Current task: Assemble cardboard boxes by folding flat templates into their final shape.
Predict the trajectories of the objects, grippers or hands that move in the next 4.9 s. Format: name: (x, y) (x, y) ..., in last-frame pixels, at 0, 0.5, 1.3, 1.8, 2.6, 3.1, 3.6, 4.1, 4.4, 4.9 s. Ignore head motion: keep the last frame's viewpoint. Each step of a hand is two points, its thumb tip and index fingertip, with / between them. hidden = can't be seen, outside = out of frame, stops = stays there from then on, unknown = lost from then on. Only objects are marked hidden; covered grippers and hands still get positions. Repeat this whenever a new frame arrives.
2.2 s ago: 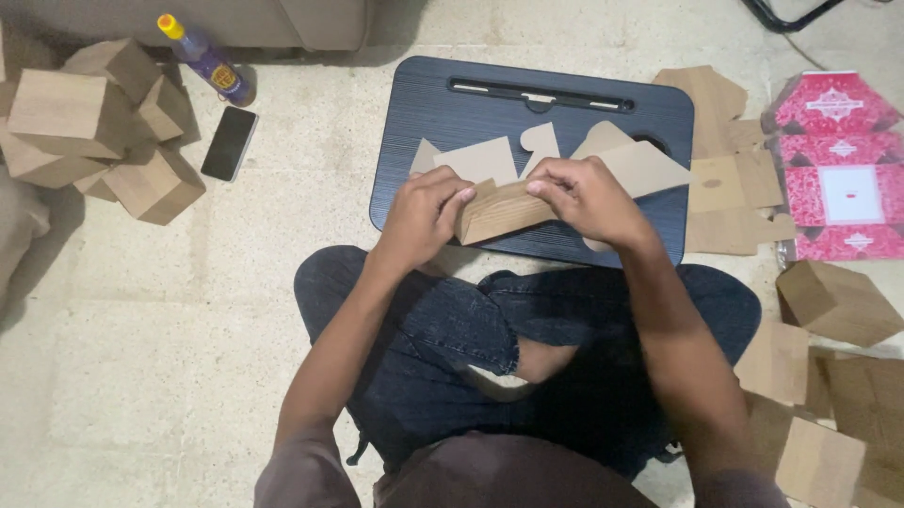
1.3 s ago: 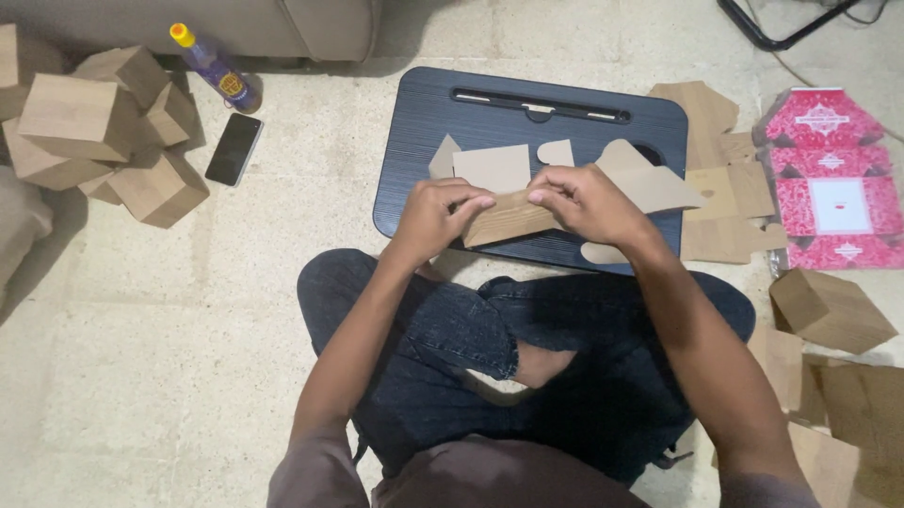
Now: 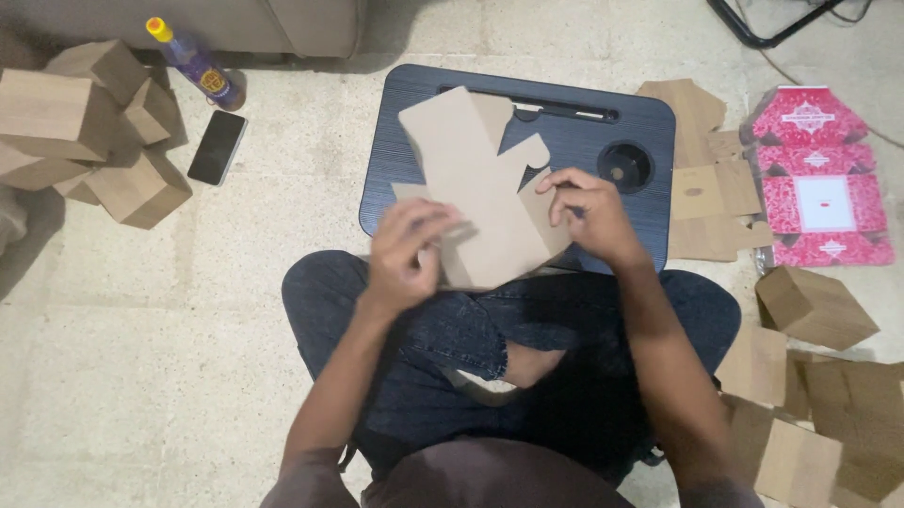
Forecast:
wood-grain cardboard box with hinged lid: (477, 198) (487, 210) (498, 227) (502, 233) (502, 239) (485, 256) (477, 268) (482, 258) stops
left hand: (437, 235)/(460, 222) (467, 201)/(457, 207) (495, 202)/(484, 225) (499, 210)/(486, 231) (499, 214)/(489, 235) (471, 227)/(466, 247) (471, 242)/(472, 257) (478, 236)/(478, 251) (482, 233)/(482, 249) (486, 236)/(488, 250)
right hand: (549, 211)/(554, 226) (568, 172)/(551, 145) (536, 182)/(537, 183) (544, 190)/(535, 205) (535, 217)/(530, 202) (514, 223)/(502, 232) (511, 239)/(502, 242) (516, 244)/(511, 235) (509, 228)/(501, 229) (513, 228)/(506, 231)

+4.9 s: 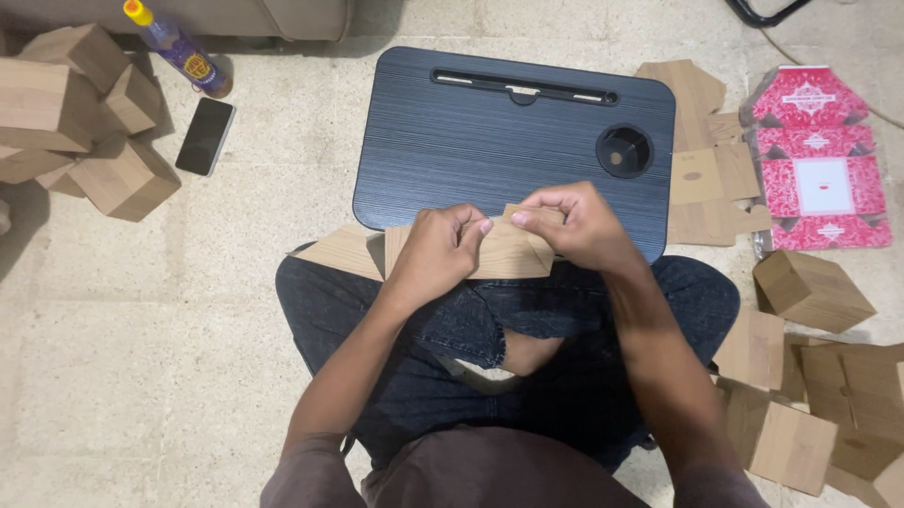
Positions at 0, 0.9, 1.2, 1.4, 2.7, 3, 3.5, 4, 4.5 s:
wood-grain cardboard box with hinged lid: (486, 248) (484, 257) (491, 255) (493, 253) (493, 198) (499, 206) (494, 218) (497, 221) (509, 231)
left hand: (485, 225)/(487, 240) (482, 220)/(483, 246) (491, 214)/(494, 239) (497, 222)/(502, 219) (473, 198)/(472, 180) (495, 190)/(490, 175) (498, 196)/(491, 194) (508, 201)/(503, 204) (510, 227)/(525, 220)
right hand: (512, 217)/(505, 220) (510, 238)/(482, 216) (520, 239)/(493, 221) (516, 238)/(503, 242) (528, 195)/(526, 203) (530, 196)/(525, 209) (522, 205)/(526, 229) (519, 209)/(525, 233) (527, 207)/(534, 233)

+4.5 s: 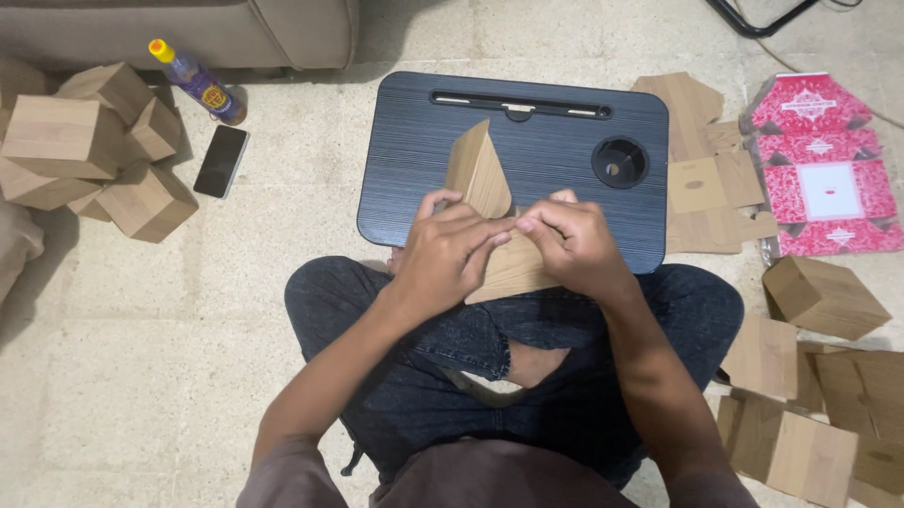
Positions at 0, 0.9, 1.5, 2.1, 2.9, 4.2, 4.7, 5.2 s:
wood-grain cardboard box with hinged lid: (501, 240) (474, 202) (482, 225) (495, 215) (495, 225) (486, 156) (488, 197) (491, 197)
left hand: (502, 236)/(516, 229) (395, 211)/(415, 210) (368, 209)/(459, 210) (482, 256)/(466, 229) (479, 230)/(471, 246) (498, 202)/(494, 205) (486, 238)/(482, 229) (446, 207)/(435, 163)
right hand: (518, 217)/(526, 241) (652, 256)/(622, 147) (515, 247)/(522, 215) (520, 206)/(530, 203) (522, 202)/(522, 211) (513, 202)/(509, 188) (555, 194)/(599, 216) (549, 209)/(547, 160)

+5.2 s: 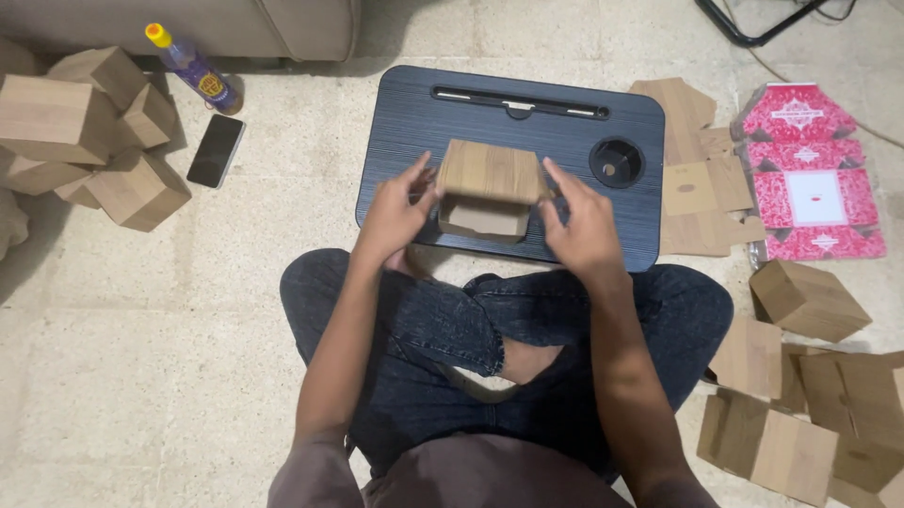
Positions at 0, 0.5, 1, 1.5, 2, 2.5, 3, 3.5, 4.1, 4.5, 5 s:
wood-grain cardboard box with hinged lid: (489, 190) (488, 170) (518, 297) (520, 345) (500, 342) (501, 363) (494, 244) (498, 188) (501, 225) (512, 213) (522, 219)
left hand: (444, 200)/(434, 155) (466, 152)/(436, 104) (470, 205)/(469, 226) (468, 245)/(482, 227) (488, 266)/(491, 255) (487, 275)/(498, 273) (447, 197)/(466, 145) (455, 165)/(445, 145) (458, 222)/(447, 214) (473, 218)/(457, 200) (472, 230)/(467, 201)
right hand: (546, 205)/(545, 156) (555, 142)/(547, 153) (559, 215)/(554, 213) (539, 245)/(525, 233) (538, 271)/(529, 281) (520, 272)/(511, 269) (529, 244)/(529, 168) (565, 157)/(575, 200) (548, 203)/(558, 225) (589, 204)/(596, 245) (576, 218)/(575, 227)

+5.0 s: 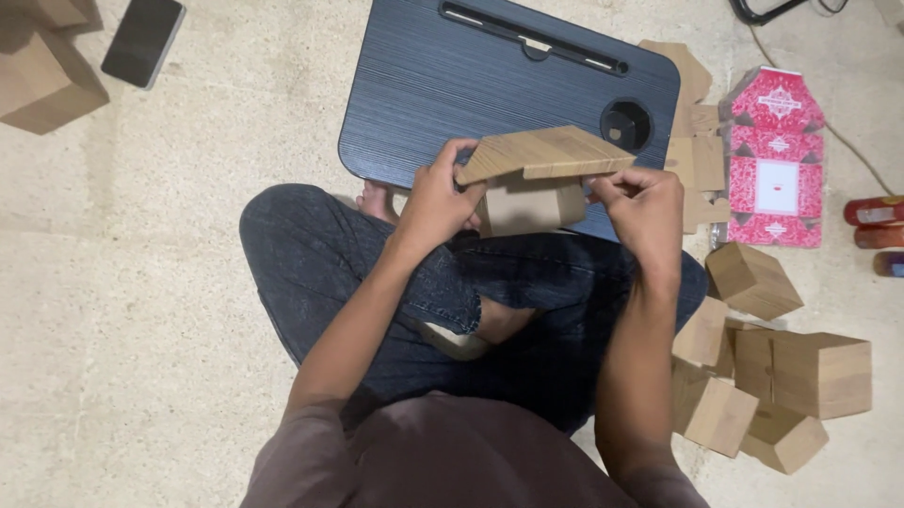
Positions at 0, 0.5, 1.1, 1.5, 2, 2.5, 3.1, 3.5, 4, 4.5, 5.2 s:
wood-grain cardboard box with hinged lid: (537, 176) (536, 177) (539, 177) (539, 176) (528, 179) (508, 164) (510, 151) (522, 119) (513, 126) (511, 130) (628, 264)
left hand: (484, 182)/(479, 147) (485, 188)/(478, 147) (483, 187)/(480, 148) (485, 186)/(480, 147) (469, 181)/(464, 167) (480, 181)/(470, 141) (475, 157)/(503, 129) (504, 161)/(515, 112) (482, 173)/(508, 146) (477, 160)/(432, 103) (610, 302)/(600, 230)
right hand: (590, 181)/(589, 191) (587, 188)/(583, 197) (599, 189)/(593, 205) (609, 195)/(594, 201) (581, 191)/(590, 208) (536, 188)/(555, 209) (542, 183)/(550, 200) (535, 182)/(564, 102) (529, 183)/(528, 153) (554, 174)/(602, 119) (638, 305)/(686, 272)

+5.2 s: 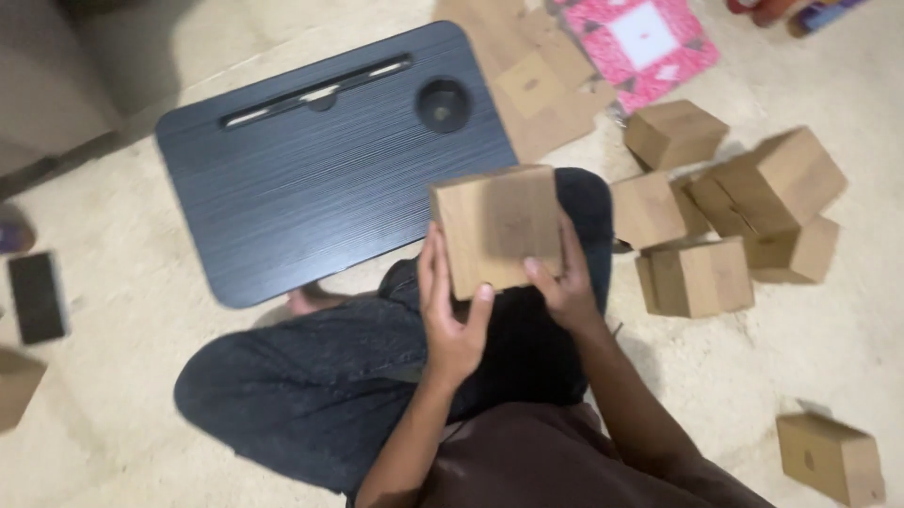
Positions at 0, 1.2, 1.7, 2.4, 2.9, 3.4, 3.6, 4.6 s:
wood-grain cardboard box with hinged lid: (497, 230) (730, 279) stops
small wood-grain cardboard box: (831, 463) (831, 463) (831, 463) (811, 393) (799, 346) (808, 316) stops
flat wood-grain cardboard template: (525, 73) (525, 73) (525, 73) (525, 73) (525, 73) (518, 64) (518, 62) (518, 47)
left hand: (486, 284)/(434, 231) (716, 350)/(700, 299) (689, 336)/(682, 291) (632, 125)/(629, 116) (562, 136)/(523, 112) (550, 121)/(498, 134) (558, 108)/(495, 117) (529, 95)/(498, 111)
right hand: (530, 257)/(553, 201) (784, 288)/(786, 278) (800, 331)/(792, 312) unknown

